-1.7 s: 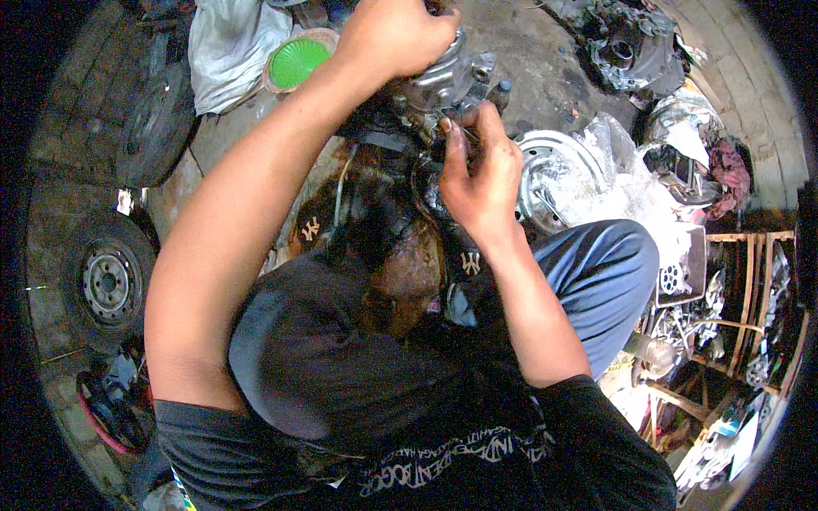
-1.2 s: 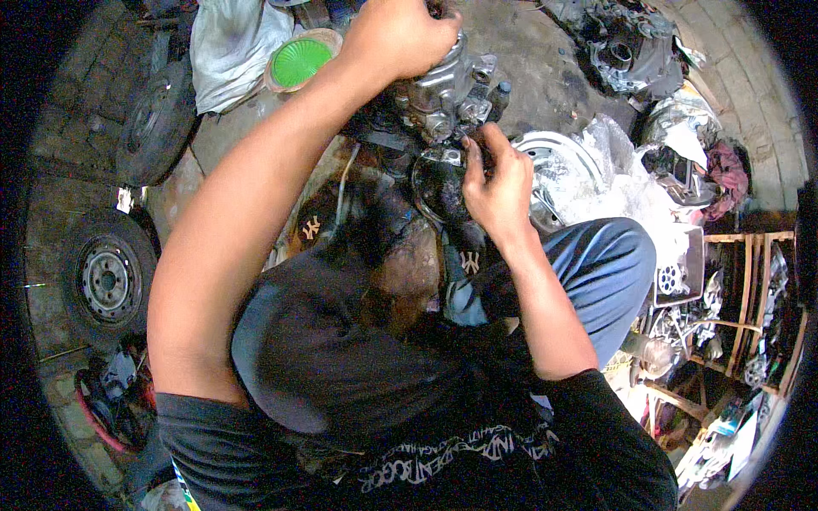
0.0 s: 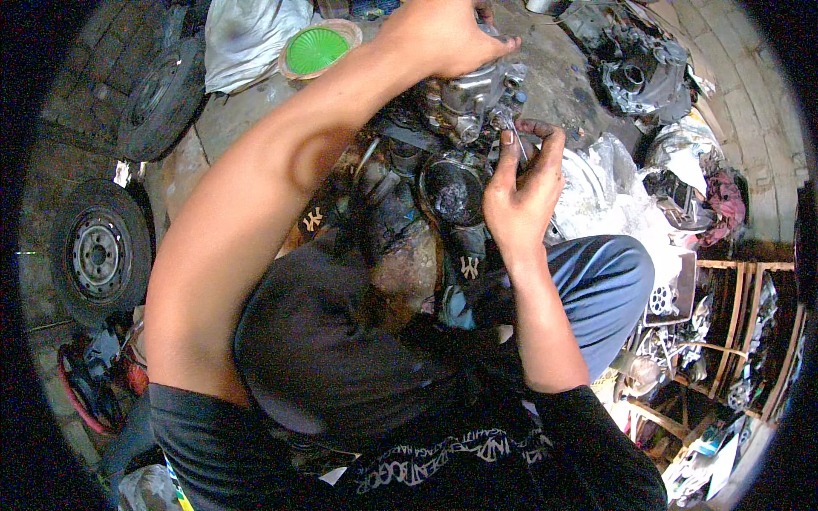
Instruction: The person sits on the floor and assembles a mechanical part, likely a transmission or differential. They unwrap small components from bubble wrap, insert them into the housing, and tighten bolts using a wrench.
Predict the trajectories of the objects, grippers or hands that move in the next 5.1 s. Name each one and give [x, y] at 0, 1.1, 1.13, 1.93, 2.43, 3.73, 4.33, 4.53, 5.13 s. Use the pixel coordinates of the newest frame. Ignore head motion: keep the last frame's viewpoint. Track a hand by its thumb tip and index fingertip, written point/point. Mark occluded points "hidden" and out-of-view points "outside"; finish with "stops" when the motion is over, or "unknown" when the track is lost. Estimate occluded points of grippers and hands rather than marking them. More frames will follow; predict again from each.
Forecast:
silver metal housing: [469, 92] [478, 84] [479, 83] [477, 82] [476, 82] [470, 78] stops
small metal wrench: [516, 139] [483, 131] [490, 129] [519, 120] [512, 119] [530, 129] [517, 115] [527, 119] [479, 123]
left hand: [512, 41]/[482, 17] [508, 25]/[460, 11] [507, 24]/[460, 11] [508, 21]/[459, 11] [508, 20]/[456, 11] [506, 20]/[468, 9] [504, 21]/[459, 12] [496, 20]/[450, 10] [503, 18]/[459, 2]
right hand: [513, 138]/[523, 126] [472, 126]/[485, 124] [480, 124]/[492, 123] [496, 111]/[505, 115] [499, 114]/[505, 114] [519, 124]/[525, 117] [504, 113]/[510, 106] [516, 116]/[522, 113] [473, 120]/[484, 115]

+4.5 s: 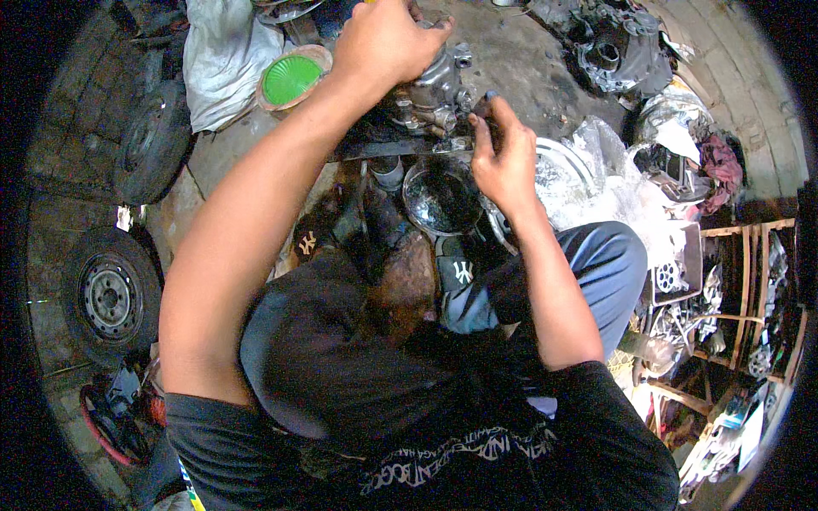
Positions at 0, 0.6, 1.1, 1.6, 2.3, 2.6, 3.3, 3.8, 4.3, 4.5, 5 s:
small metal wrench: [487, 120] [437, 133] [457, 108] [463, 109] [453, 103] [478, 110] [475, 118] [479, 113] stops
left hand: [439, 26]/[394, 25] [447, 23]/[405, 15] [443, 25]/[400, 21] [439, 24]/[391, 20] [442, 18]/[401, 17] [438, 17]/[397, 17] [446, 17]/[404, 23] [442, 20]/[402, 23] [445, 19]/[404, 20] [447, 19]/[407, 21] outside/[415, 25]
right hand: [475, 118]/[482, 114] [432, 131]/[440, 124] [446, 109]/[455, 105] [449, 109]/[458, 101] [443, 105]/[452, 107] [459, 114]/[468, 112] [459, 111]/[469, 117] [461, 112]/[468, 114] [470, 110]/[478, 116] [471, 109]/[477, 115] [470, 118]/[480, 119]

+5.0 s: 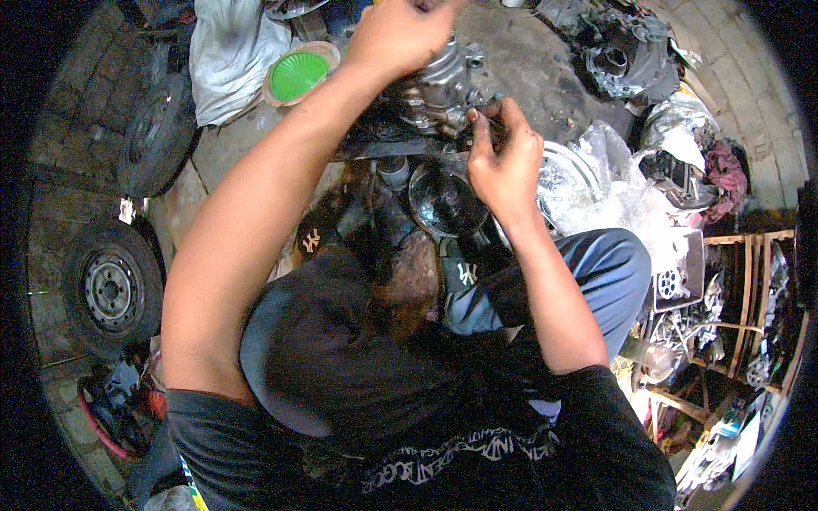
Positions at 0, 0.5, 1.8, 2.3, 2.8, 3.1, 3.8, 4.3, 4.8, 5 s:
silver metal housing: [437, 84] [420, 74] [422, 74] [421, 77] [419, 77] [421, 77] [424, 62] [432, 72] [424, 76] [424, 76]
small metal wrench: [489, 119] [479, 122] [465, 127] [577, 165] [524, 206] [538, 211] hidden hidden hidden hidden
clear plastic bottle of green liquid: [496, 103] [496, 103] [496, 103] [496, 103] [496, 103] [496, 103] [490, 110] [521, 87] [636, 258] [638, 294]
left hand: outside/[422, 24] outside/[420, 15] [436, 57]/[409, 7] [433, 52]/[403, 7] [419, 50]/[406, 16] [414, 50]/[405, 19] [410, 59]/[397, 15] [424, 58]/[396, 20] [426, 118]/[440, 56] [412, 149]/[430, 103]
right hand: [478, 120]/[487, 121] [468, 122]/[478, 121] [451, 122]/[461, 118] [562, 161]/[568, 156] [521, 211]/[527, 199] [532, 216]/[537, 207] [473, 113]/[498, 99] [520, 110]/[532, 103] [545, 153]/[553, 124] [522, 171]/[536, 136]

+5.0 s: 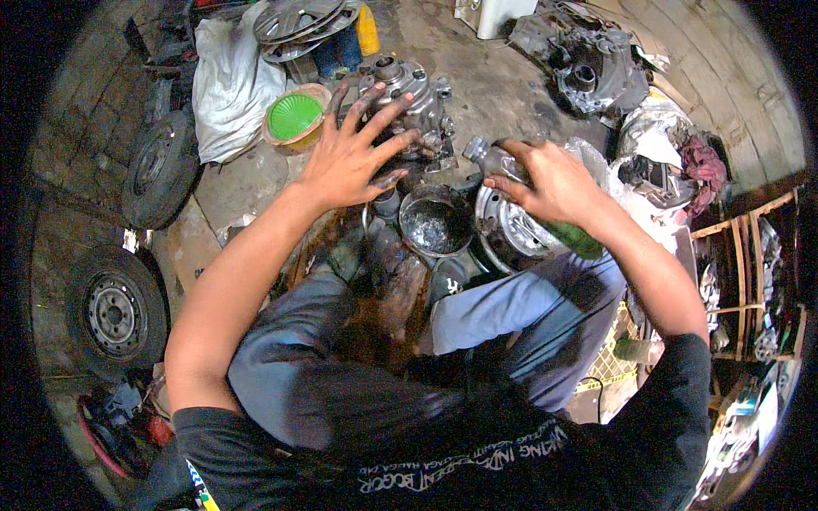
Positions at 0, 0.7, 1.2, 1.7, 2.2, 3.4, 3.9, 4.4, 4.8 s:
clear plastic bottle of green liquid: [539, 199] [557, 168] [566, 170] [571, 173] [568, 177] [477, 267] [380, 300] [353, 300] [331, 316]
right hand: [494, 182]/[505, 152] [515, 152]/[508, 128] [516, 160]/[521, 136] [526, 155]/[525, 139] [521, 161]/[527, 148] [463, 208]/[469, 183] [425, 187]/[406, 217] [455, 158]/[425, 194] [447, 179]/[423, 205]

